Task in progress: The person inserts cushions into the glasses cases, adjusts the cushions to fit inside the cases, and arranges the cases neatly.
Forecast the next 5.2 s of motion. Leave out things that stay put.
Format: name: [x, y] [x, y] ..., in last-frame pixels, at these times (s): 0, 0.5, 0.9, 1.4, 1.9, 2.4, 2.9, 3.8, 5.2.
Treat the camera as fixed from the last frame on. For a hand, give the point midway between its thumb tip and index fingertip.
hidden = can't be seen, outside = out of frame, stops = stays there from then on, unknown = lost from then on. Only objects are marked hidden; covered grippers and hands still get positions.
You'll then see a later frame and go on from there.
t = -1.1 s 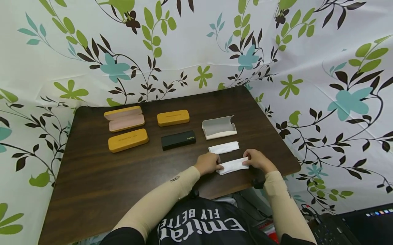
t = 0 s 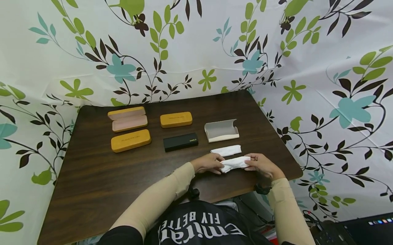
white tissue cushion: [235, 163] [232, 165] [221, 162] [198, 158] [177, 155] [155, 153] [142, 150] [127, 137] [122, 119]
left hand: [224, 168] [219, 166] [209, 159] [185, 156] [162, 154] [140, 153] [124, 150] [106, 137] [101, 117]
right hand: [243, 163] [241, 164] [234, 159] [211, 151] [188, 149] [167, 144] [154, 141] [141, 128] [135, 111]

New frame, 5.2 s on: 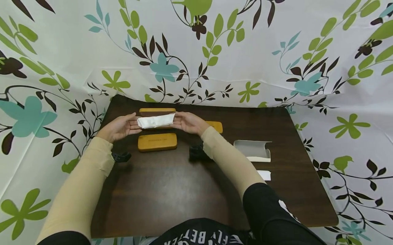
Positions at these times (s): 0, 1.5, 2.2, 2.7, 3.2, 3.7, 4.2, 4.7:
yellow glasses case: [157, 113] [157, 113] [157, 113] [157, 113] [157, 119] stops
left hand: [135, 116] [139, 119] [138, 119] [126, 112] [133, 106] [138, 111] [138, 113] [137, 115]
right hand: [169, 114] [166, 118] [168, 119] [177, 110] [170, 108] [168, 111] stops

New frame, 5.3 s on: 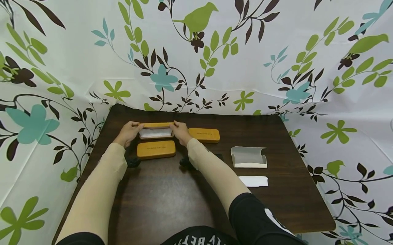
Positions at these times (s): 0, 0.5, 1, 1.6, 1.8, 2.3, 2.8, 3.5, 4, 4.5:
left hand: [137, 123] [137, 126] [137, 128] [137, 130] [136, 129] [135, 127] [127, 120] [153, 137] [177, 154] [191, 158]
right hand: [169, 122] [169, 124] [169, 125] [168, 128] [168, 128] [169, 128] [174, 121] [183, 130] [192, 150] [204, 155]

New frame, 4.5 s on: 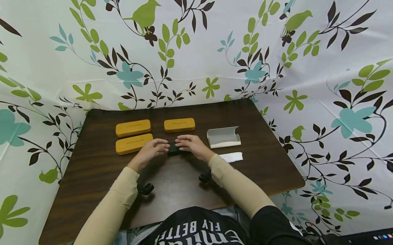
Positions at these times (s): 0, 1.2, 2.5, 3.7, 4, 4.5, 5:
white tissue cushion: [231, 157] [231, 157] [230, 154] [225, 138] stops
left hand: [164, 144] [214, 158] [218, 158] [213, 138] [213, 136] [209, 130] [204, 122]
right hand: [176, 140] [233, 150] [239, 154] [236, 136] [235, 135] [235, 135] [244, 122]

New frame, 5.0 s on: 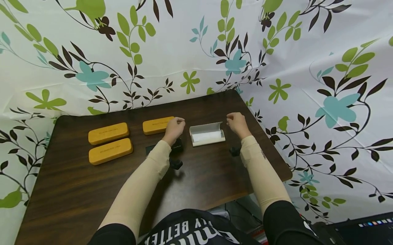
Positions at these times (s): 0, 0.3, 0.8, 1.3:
left hand: [183, 122] [190, 124] [192, 129] [196, 141]
right hand: [226, 118] [220, 120] [220, 124] [222, 134]

